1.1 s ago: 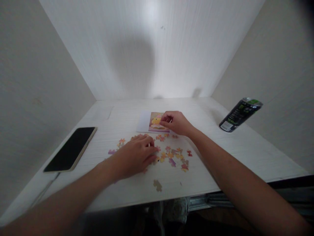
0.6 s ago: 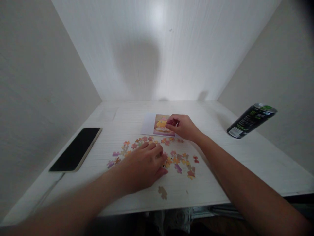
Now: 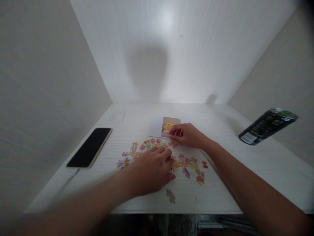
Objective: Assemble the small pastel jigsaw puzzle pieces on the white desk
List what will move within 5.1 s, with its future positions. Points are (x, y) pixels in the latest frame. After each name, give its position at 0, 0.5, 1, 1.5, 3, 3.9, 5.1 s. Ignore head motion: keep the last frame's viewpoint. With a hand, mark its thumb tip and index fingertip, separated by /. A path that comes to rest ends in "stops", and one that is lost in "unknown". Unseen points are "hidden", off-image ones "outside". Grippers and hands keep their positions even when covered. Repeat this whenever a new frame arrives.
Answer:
left hand: (175, 177)/(172, 166) (163, 153)/(164, 151) (138, 138)/(140, 137) (149, 151)/(148, 150) (175, 155)/(178, 156) (175, 159)/(177, 159) (176, 158)/(176, 153)
right hand: (172, 137)/(171, 136) (172, 139)/(168, 138) (173, 130)/(172, 131) (176, 128)/(175, 128) stops

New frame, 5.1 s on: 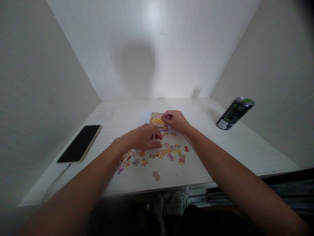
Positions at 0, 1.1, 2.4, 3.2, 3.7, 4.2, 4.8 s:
left hand: (160, 145)/(161, 141) (70, 171)/(43, 159) (118, 164)/(119, 157) (113, 160)/(118, 157) (107, 159)/(116, 152) (107, 159)/(115, 150) (111, 159)/(117, 152)

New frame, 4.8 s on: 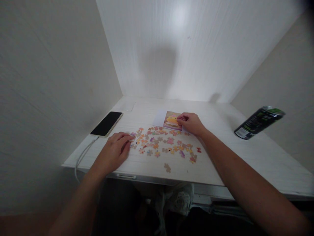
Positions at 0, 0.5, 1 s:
right hand: (178, 120)/(177, 121) (176, 125)/(176, 122) (175, 127)/(175, 124)

